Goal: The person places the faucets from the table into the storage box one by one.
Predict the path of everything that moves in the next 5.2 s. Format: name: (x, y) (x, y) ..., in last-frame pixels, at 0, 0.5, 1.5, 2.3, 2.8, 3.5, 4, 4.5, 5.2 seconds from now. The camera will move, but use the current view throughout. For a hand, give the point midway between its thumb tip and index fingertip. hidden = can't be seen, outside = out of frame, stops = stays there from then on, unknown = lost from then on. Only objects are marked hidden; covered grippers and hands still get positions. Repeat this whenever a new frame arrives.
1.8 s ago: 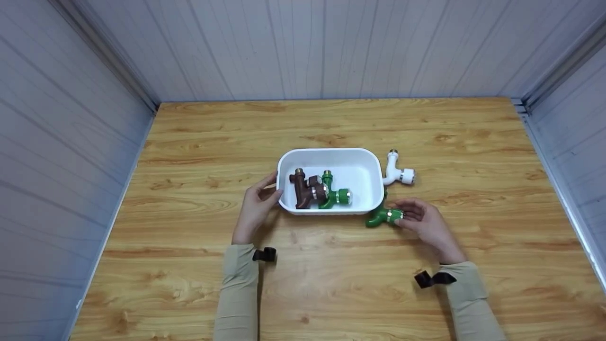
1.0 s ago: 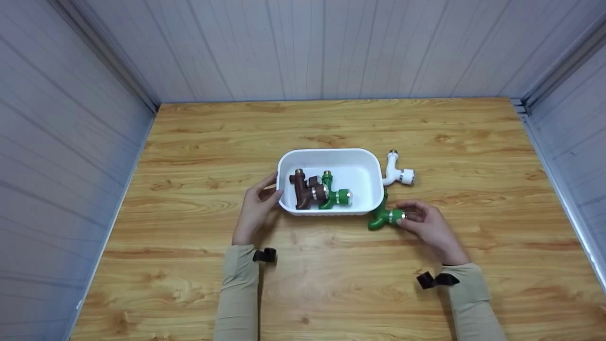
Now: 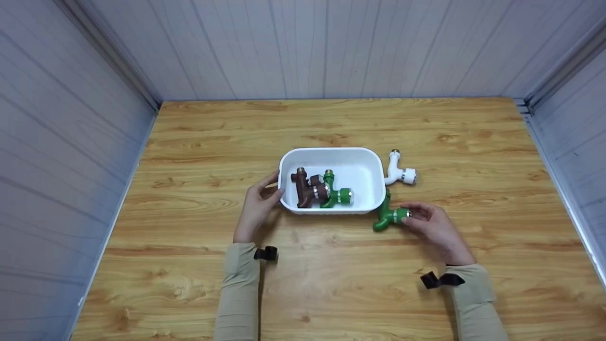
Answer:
green faucet: (388, 216) (392, 216) (403, 204) (396, 193) (386, 190) (372, 188) (362, 188) (352, 190) (348, 189)
right hand: (398, 211) (402, 212) (416, 202) (410, 192) (400, 188) (385, 184) (375, 185) (364, 187) (358, 185)

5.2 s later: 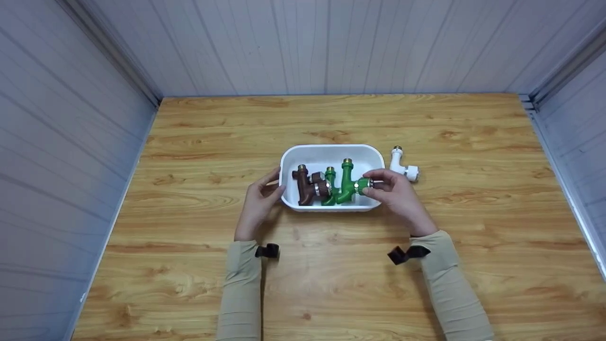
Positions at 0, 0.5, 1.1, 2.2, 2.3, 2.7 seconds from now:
right hand: (360, 182) (355, 183) (352, 184) stops

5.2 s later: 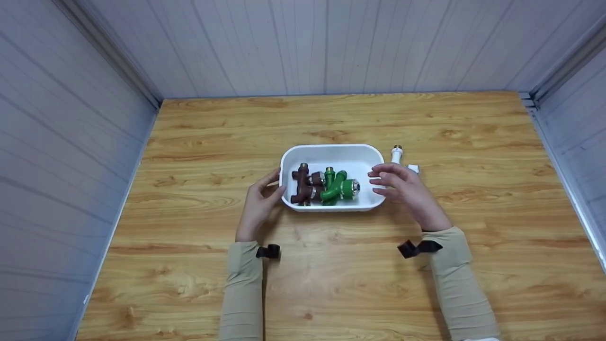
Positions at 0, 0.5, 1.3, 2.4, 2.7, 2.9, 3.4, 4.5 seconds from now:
right hand: (373, 169) (390, 164) (417, 168) (428, 166) (427, 165) (428, 164) (424, 164) (419, 162)

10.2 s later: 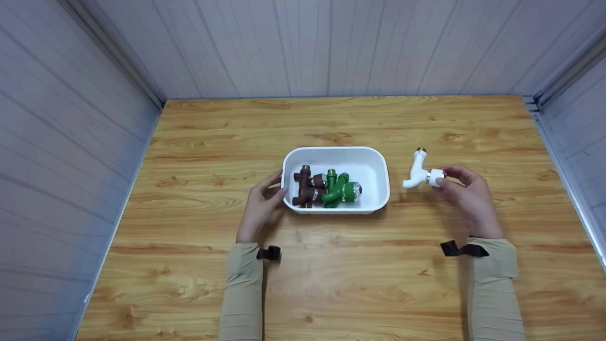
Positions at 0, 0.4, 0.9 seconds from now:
white faucet: (420, 173) (419, 172) (408, 171)

